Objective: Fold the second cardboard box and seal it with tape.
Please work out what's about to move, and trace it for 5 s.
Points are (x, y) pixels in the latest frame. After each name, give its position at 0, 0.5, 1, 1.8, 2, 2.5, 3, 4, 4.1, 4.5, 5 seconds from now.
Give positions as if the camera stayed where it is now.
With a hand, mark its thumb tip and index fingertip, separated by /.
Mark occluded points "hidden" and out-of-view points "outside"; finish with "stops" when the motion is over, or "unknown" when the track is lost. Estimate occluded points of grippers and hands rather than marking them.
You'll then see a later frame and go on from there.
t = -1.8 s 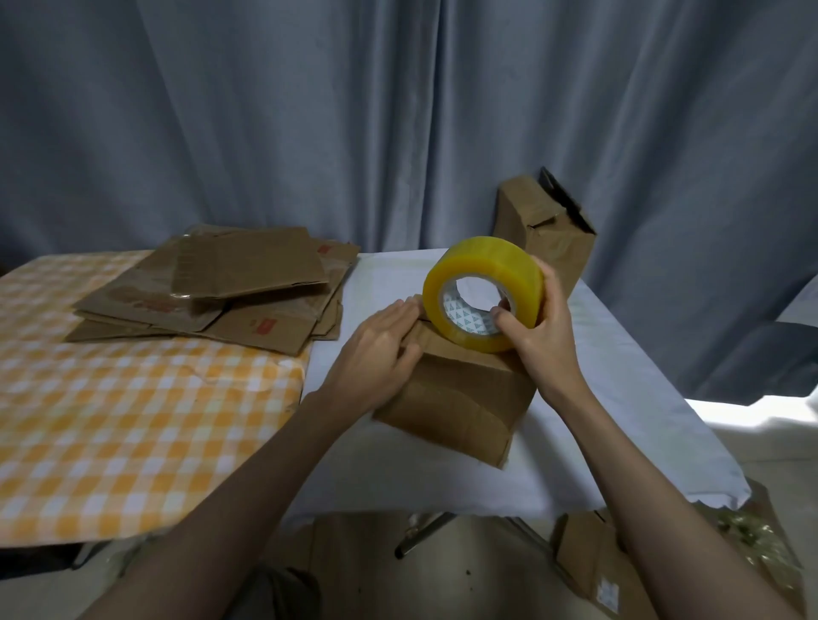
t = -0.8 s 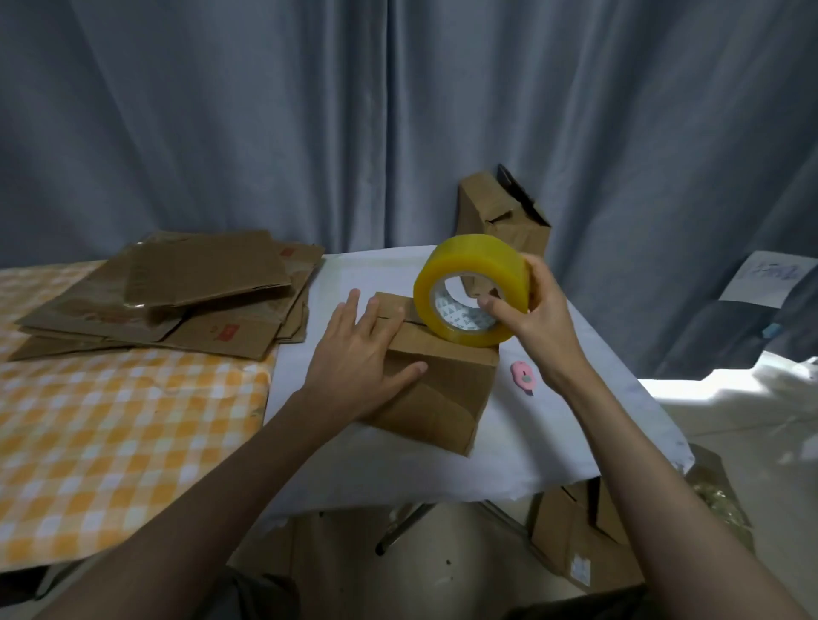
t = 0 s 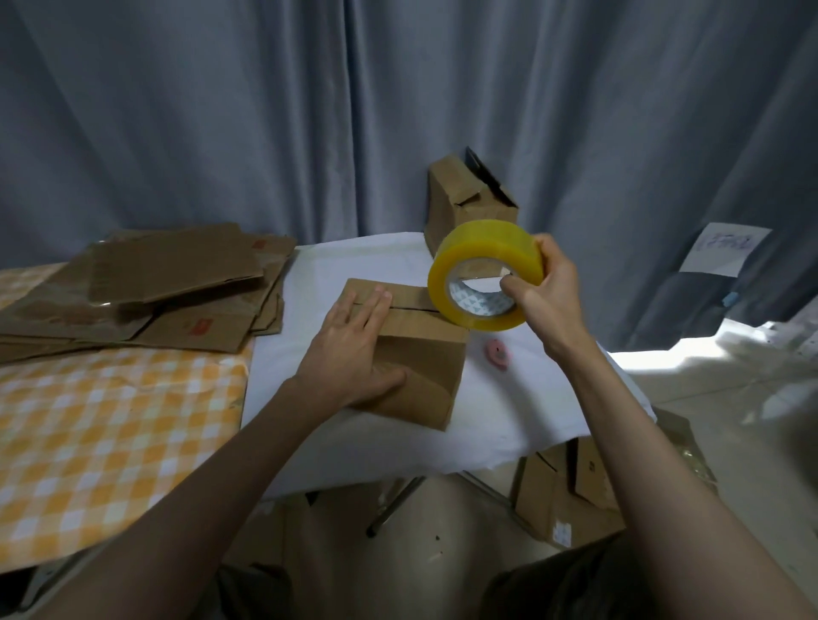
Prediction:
brown cardboard box with closed flaps: (401, 354) (401, 354) (400, 353) (335, 319) (338, 319) (339, 317) (345, 306) (354, 287) stops
yellow roll of packing tape: (486, 275) (523, 302) (527, 322) (428, 328) (438, 339) (422, 346) (422, 346) (368, 353) (373, 351) stops
small pink box cutter: (496, 353) (496, 353) (496, 353) (496, 353) (494, 348) (490, 339) (487, 332) (419, 322) (423, 312) (388, 282) (377, 293)
left hand: (412, 366)/(385, 285) (410, 365)/(385, 284) (410, 364)/(386, 286) (382, 307)/(366, 270) (379, 306)/(367, 271) (376, 309)/(369, 272) (364, 304)/(369, 267) (342, 293)/(361, 268) (341, 296)/(356, 270) (352, 291)/(348, 276) (376, 318)/(354, 275)
right hand: (500, 278)/(510, 250) (541, 301)/(546, 281) (543, 321)/(549, 303) (436, 331)/(456, 312) (444, 340)/(464, 318) (491, 320)/(470, 327) (494, 337)/(486, 338) (416, 322)/(406, 324) (424, 310)/(421, 315) (385, 281)/(384, 274) (375, 297)/(367, 289)

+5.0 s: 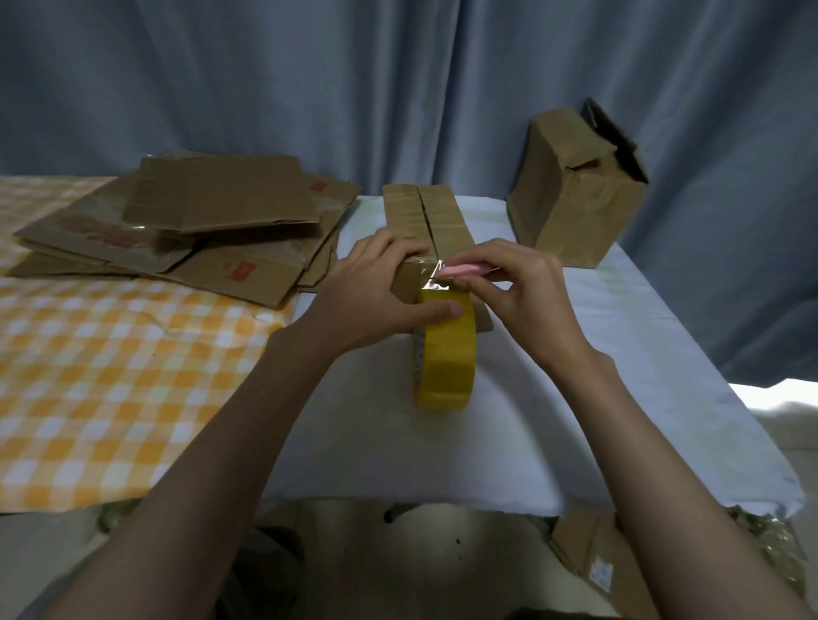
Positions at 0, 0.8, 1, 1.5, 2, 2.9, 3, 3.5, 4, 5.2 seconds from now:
yellow roll of packing tape: (445, 346) (446, 347) (446, 346) (447, 347) (448, 348) (448, 353) (448, 355) (445, 356) (444, 361) (458, 380)
small pink box cutter: (465, 270) (453, 275) (458, 274) (523, 311) hidden hidden hidden hidden hidden hidden
left hand: (456, 302)/(430, 240) (458, 297)/(430, 240) (459, 297)/(430, 238) (459, 300)/(429, 236) (459, 300)/(427, 237) (467, 305)/(432, 239) (470, 308)/(434, 239) (417, 256)/(431, 244) (425, 261)/(430, 247) (450, 254)/(434, 259)
right hand: (457, 274)/(448, 261) (441, 276)/(432, 265) (448, 275)/(440, 266) (511, 315)/(524, 310) (459, 275)/(453, 295) (423, 290)/(428, 283) (426, 292)/(428, 286) (425, 288)/(437, 281) (424, 296)/(426, 291) (455, 315)/(448, 312)

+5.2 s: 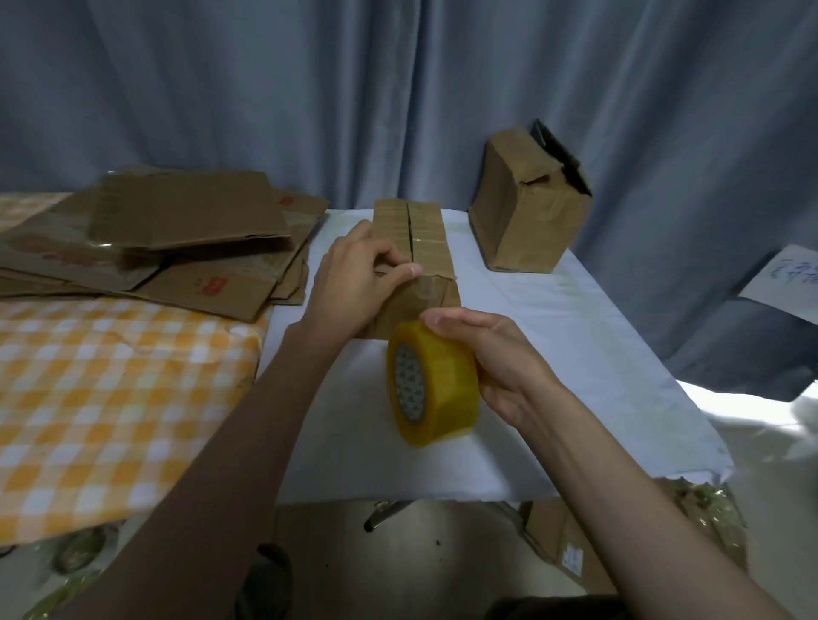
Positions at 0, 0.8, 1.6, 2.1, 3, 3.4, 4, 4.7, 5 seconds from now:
brown cardboard box with closed flaps: (409, 268) (416, 268) (432, 260) (432, 260) (432, 260) (432, 260) (463, 288) (440, 300) (429, 326)
yellow roll of packing tape: (432, 381) (459, 361) (459, 359) (462, 350) (465, 349) (490, 362) (533, 358) (562, 360) (569, 364)
left hand: (419, 264)/(405, 268) (432, 298)/(396, 263) (446, 302)/(449, 304) (448, 284)/(456, 295) (457, 275)/(456, 283) (426, 253)/(422, 223) (438, 302)/(455, 263) (436, 306)/(487, 249) (486, 311)/(462, 240)
right hand: (426, 320)/(420, 317) (469, 312)/(450, 308) (470, 319)/(464, 287) (450, 324)/(464, 294) (470, 308)/(468, 312) (500, 301)/(489, 312) (547, 289)/(532, 305) (575, 284)/(559, 298) (586, 280)/(565, 300)

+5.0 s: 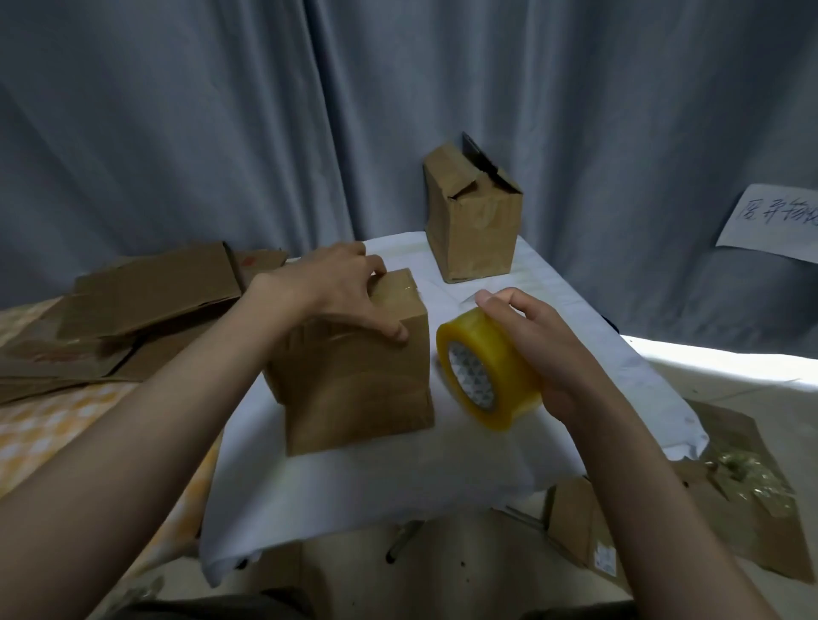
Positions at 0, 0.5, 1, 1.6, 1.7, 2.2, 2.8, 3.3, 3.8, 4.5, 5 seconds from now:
brown cardboard box with closed flaps: (351, 358) (345, 371) stops
yellow roll of packing tape: (488, 368) (478, 379) (476, 375) (472, 409) (472, 411) (453, 401) (450, 403) (452, 400) (454, 401) (452, 409) (445, 413)
left hand: (406, 332)/(385, 268) (477, 320)/(455, 301) (446, 280)/(442, 281) (401, 245)/(397, 246) (395, 254)/(390, 257) (397, 254)/(394, 256) (397, 254)/(388, 258) (396, 251)/(393, 262) (398, 252)/(394, 266) (403, 270)/(396, 257) (410, 299)/(400, 262)
right hand: (481, 286)/(477, 306) (468, 292)/(465, 319) (467, 309)/(479, 277) (448, 338)/(459, 315) (444, 343)/(457, 315) (438, 334)/(447, 309) (436, 331)/(444, 313) (441, 329)/(446, 313) (442, 331)/(447, 316) (438, 341)/(447, 322) (433, 346)/(446, 327)

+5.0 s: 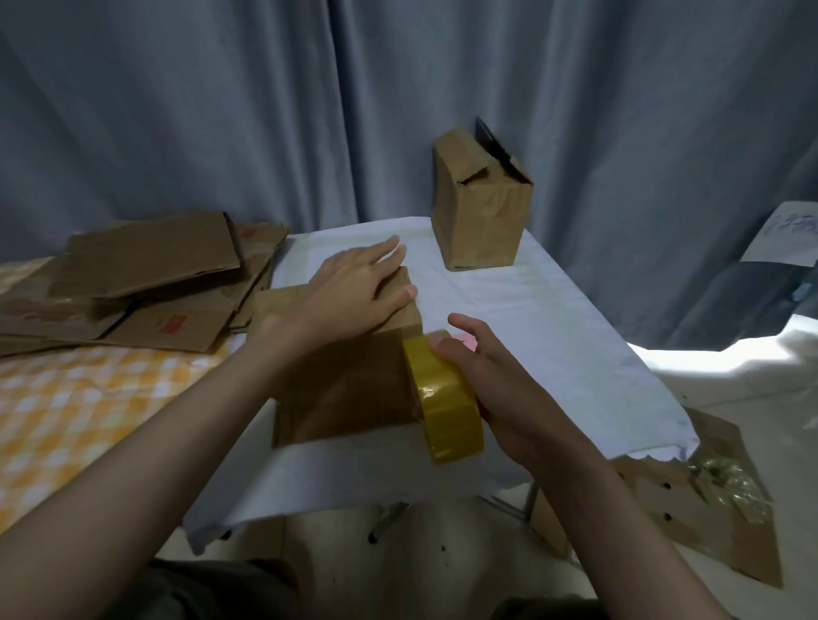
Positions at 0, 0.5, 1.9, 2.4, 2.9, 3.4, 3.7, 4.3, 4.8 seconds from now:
brown cardboard box with closed flaps: (343, 352) (323, 344) (313, 338) stops
yellow roll of packing tape: (442, 398) (419, 376) (415, 388) (416, 388) stops
small pink box cutter: (467, 343) hidden (426, 296) (417, 310) (414, 314) (414, 316) (449, 313) hidden hidden
left hand: (414, 281)/(406, 243) (400, 280)/(397, 247) (366, 339)/(382, 282) (409, 346)/(391, 286) (413, 350)/(392, 288) (411, 349)/(398, 278) stops
right hand: (435, 330)/(449, 313) (392, 322)/(421, 309) (427, 301)/(416, 288) (415, 312)/(405, 302) (414, 316)/(401, 306) (409, 317)/(395, 310) (445, 315)/(434, 310) (403, 316)/(400, 331) (404, 332)/(405, 330)

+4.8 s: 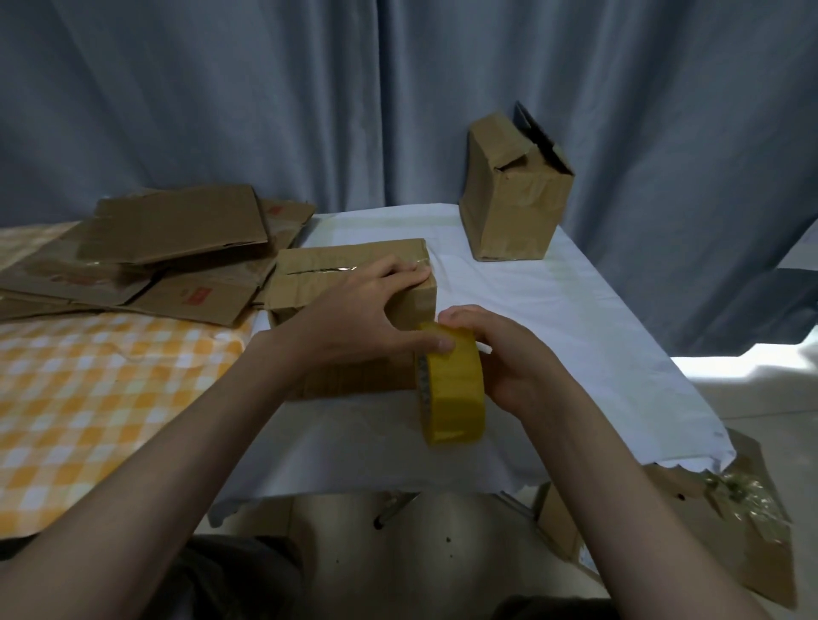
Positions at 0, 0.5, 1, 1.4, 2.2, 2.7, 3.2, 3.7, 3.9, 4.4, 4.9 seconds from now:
yellow roll of packing tape: (450, 382) (479, 373) (493, 356) (490, 348) (491, 345) (498, 341) (496, 348) (489, 351) stops
left hand: (449, 338)/(432, 263) (439, 297)/(417, 280) (429, 299)/(421, 261) (429, 299)/(416, 270) (491, 270)/(490, 280) (490, 275)/(477, 266) (427, 306)/(410, 264) (415, 256)/(416, 233) (421, 246)/(423, 240) (424, 246)/(429, 247) (437, 250)/(428, 253)
right hand: (437, 318)/(437, 316) (487, 317)/(492, 314) (497, 305)/(495, 297) (499, 292)/(488, 292) (483, 325)/(501, 283) (495, 312)/(500, 302) (469, 376)/(452, 316) (473, 290)/(461, 286) (419, 293)/(425, 290) (425, 289)/(429, 295) (414, 316)/(427, 295)

